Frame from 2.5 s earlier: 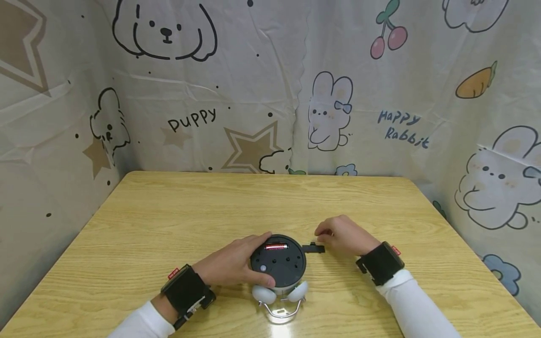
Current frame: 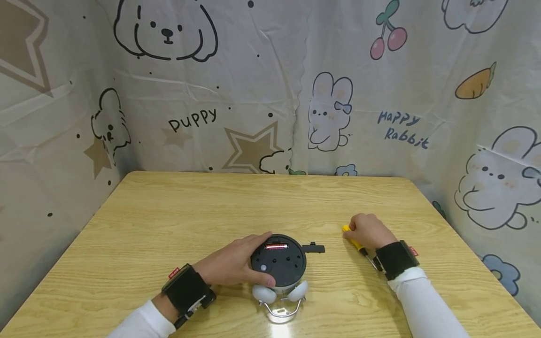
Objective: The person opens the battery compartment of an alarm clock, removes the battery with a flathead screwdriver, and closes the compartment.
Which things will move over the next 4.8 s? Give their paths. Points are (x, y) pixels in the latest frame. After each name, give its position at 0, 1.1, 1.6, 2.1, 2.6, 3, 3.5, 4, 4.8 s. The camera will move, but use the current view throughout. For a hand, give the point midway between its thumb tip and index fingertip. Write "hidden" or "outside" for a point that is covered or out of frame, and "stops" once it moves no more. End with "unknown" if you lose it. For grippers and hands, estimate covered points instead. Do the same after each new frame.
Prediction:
yellow-handled screwdriver: (360, 247) (349, 221) (351, 216) (354, 211) (349, 217) (344, 219) (334, 225) (334, 223) (312, 219)
right hand: (339, 233) (340, 202) (336, 197) (336, 193) (338, 198) (340, 200) (332, 206) (334, 205) (315, 201)

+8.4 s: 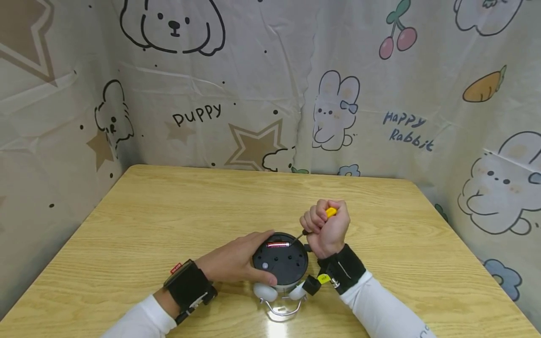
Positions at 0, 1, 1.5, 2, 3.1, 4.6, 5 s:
yellow-handled screwdriver: (313, 226) (317, 223) (321, 221) (332, 215) (344, 212) (342, 237) (342, 236)
right hand: (319, 209) (324, 207) (329, 204) (339, 197) (338, 185) (325, 206) (326, 208)

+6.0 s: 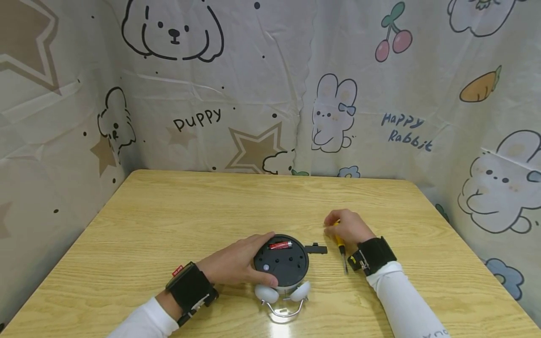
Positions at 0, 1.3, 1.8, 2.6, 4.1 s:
right hand: (317, 226) (312, 217) (305, 215) (283, 229) (271, 245)

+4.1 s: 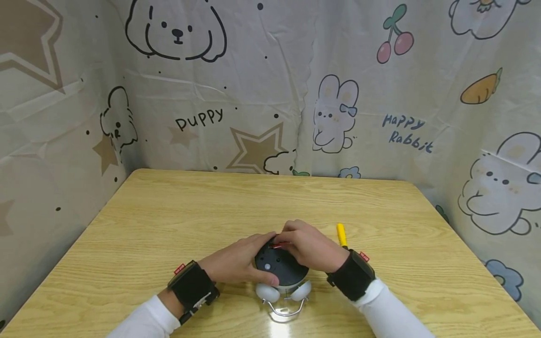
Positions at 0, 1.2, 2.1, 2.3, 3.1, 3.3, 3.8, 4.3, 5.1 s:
red battery: (281, 245) (298, 244) (313, 232) (319, 229) (341, 224) (343, 224) (351, 226) (355, 231) (357, 235)
right hand: (273, 244) (288, 244) (302, 233) (308, 230) (328, 224) (330, 224) (338, 226) (343, 229) (342, 228)

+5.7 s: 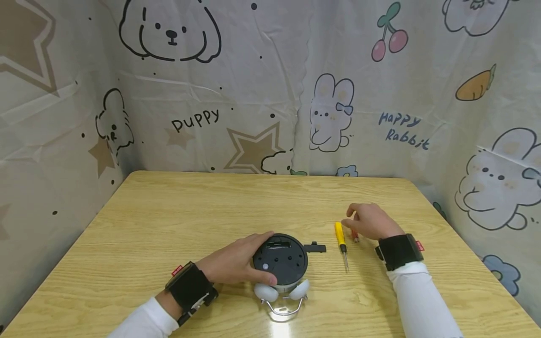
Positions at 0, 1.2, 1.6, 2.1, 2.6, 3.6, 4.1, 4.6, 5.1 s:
black battery cover: (314, 248) (314, 248) (314, 248) (314, 248) (314, 247) (312, 238) (308, 233) (303, 230) (296, 234)
right hand: (336, 219) (311, 224) (306, 230) (302, 240) (300, 243) (300, 230) (298, 225) (293, 224) (286, 229)

